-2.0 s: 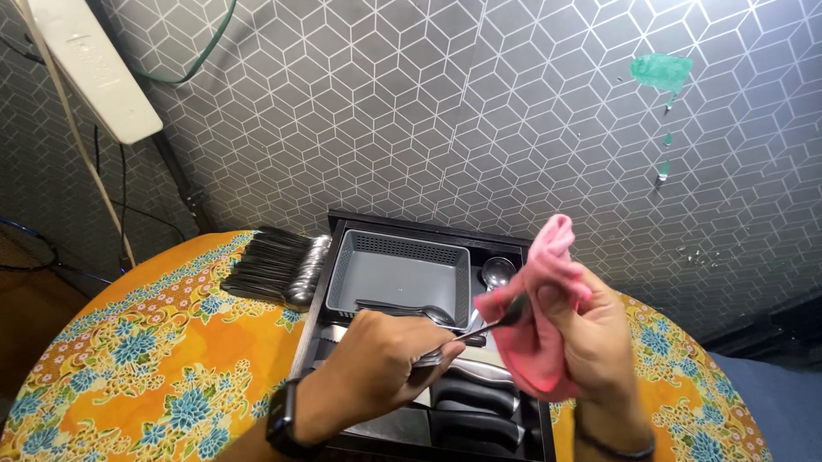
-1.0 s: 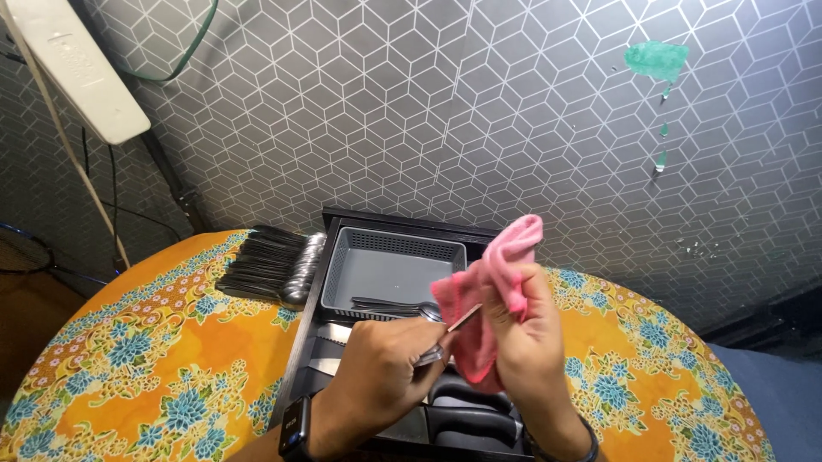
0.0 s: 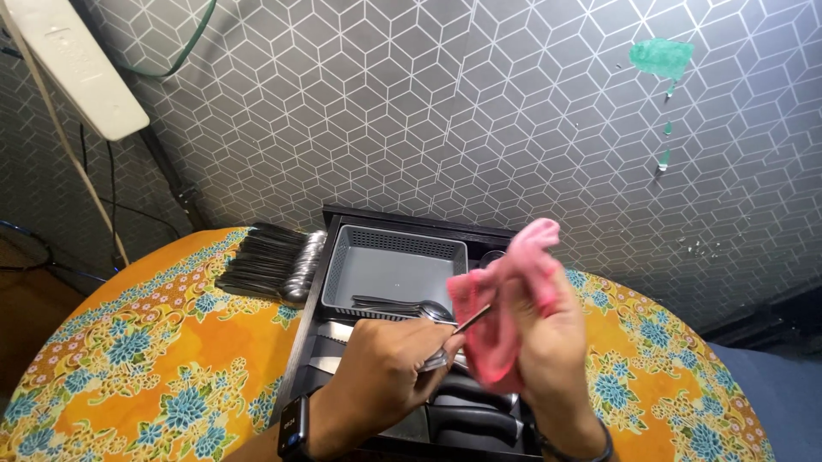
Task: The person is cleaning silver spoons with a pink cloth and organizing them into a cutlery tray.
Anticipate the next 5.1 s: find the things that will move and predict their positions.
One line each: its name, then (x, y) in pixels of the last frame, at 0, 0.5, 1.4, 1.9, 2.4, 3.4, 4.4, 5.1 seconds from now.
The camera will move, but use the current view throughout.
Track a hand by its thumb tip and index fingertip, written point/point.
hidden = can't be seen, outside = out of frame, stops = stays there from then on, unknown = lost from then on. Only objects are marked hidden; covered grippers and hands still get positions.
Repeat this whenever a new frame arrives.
pink cloth: (503, 303) (516, 304) (477, 296) (517, 307) (491, 294) (466, 305) (476, 298) (476, 306)
silver spoon: (467, 323) (476, 329) (454, 320) (472, 328) (462, 322) (489, 297) (479, 298) (491, 293)
left hand: (458, 348)/(446, 348) (464, 350)/(456, 350) (454, 345)/(442, 344) (463, 348)/(457, 348) (456, 350)/(450, 344) (444, 341)/(450, 311) (457, 344)/(449, 324) (456, 345)/(458, 315)
right hand: (514, 279)/(507, 258) (535, 277)/(528, 249) (470, 311)/(473, 298) (543, 273)/(534, 245) (493, 297)/(491, 289) (466, 314)/(461, 301) (483, 299)/(473, 279) (478, 306)/(471, 287)

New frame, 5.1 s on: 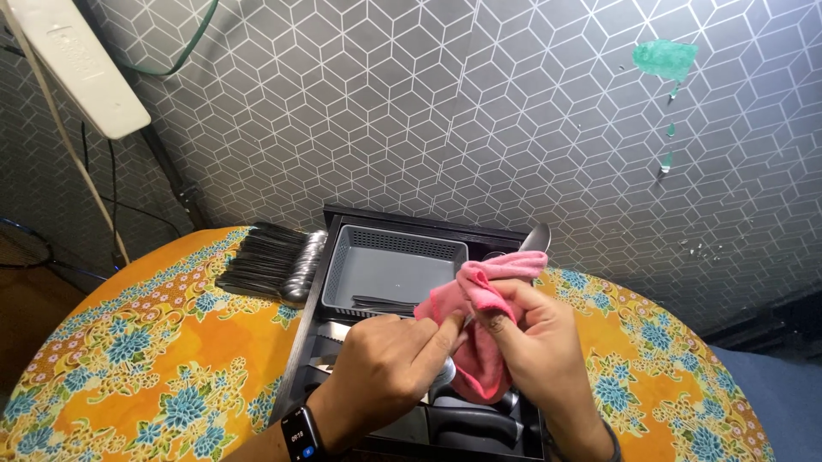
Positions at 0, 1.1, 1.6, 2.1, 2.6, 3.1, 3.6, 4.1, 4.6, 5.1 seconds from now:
pink cloth: (478, 305) (490, 288) (481, 295) (495, 288) (493, 288) (494, 279) (465, 321) (431, 366) (439, 366) (429, 378)
silver spoon: (493, 293) (496, 282) (482, 294) (511, 288) (514, 285) (504, 282) (476, 263) (432, 336) (434, 334) (421, 328)
bunch of silver spoons: (437, 372) (403, 336) (424, 356) (435, 362) (439, 370) (445, 368) (356, 326) (347, 327) (352, 332) (352, 308)
left hand: (458, 344)/(460, 314) (452, 338)/(440, 350) (449, 335)/(438, 327) (446, 335)/(442, 327) (444, 338)/(447, 320) (441, 345)/(439, 340) (413, 319)/(390, 293) (401, 300)/(402, 298) (410, 297)/(418, 271) (414, 300)/(395, 292)
right hand: (479, 305)/(472, 287) (497, 283)/(496, 267) (490, 289)/(487, 282) (510, 295)/(511, 288) (502, 298)/(503, 288) (506, 285)/(505, 275) (478, 332)/(475, 327) (427, 396)/(422, 385) (445, 392)/(434, 382) (442, 390)/(433, 391)

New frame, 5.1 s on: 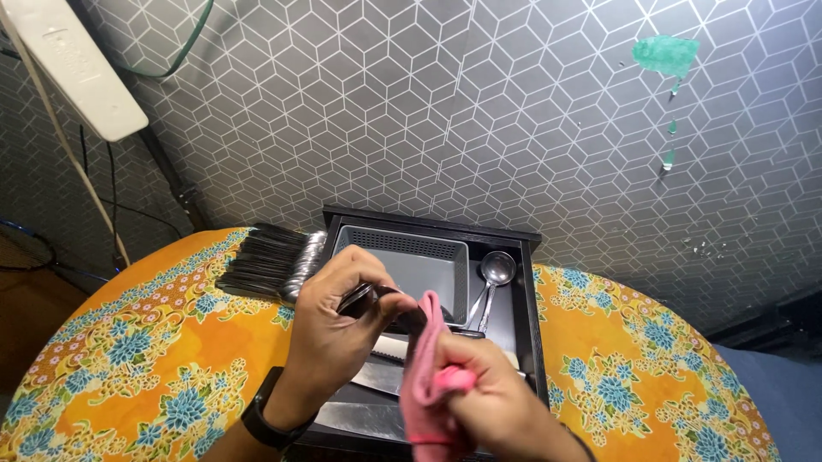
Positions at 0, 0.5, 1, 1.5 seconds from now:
pink cloth: (429, 379) (402, 383) (466, 308) (473, 292)
silver spoon: (421, 329) (391, 324) (383, 335) (443, 330)
bunch of silver spoons: (352, 308) (336, 295) (324, 279) (394, 322)
left hand: (414, 300)/(395, 292) (385, 267)/(380, 267) (364, 254)/(363, 252) (445, 312)/(436, 293)
right hand: (442, 391)/(433, 392) (411, 402)/(409, 402) (490, 338)/(471, 325) (474, 297)/(473, 275)

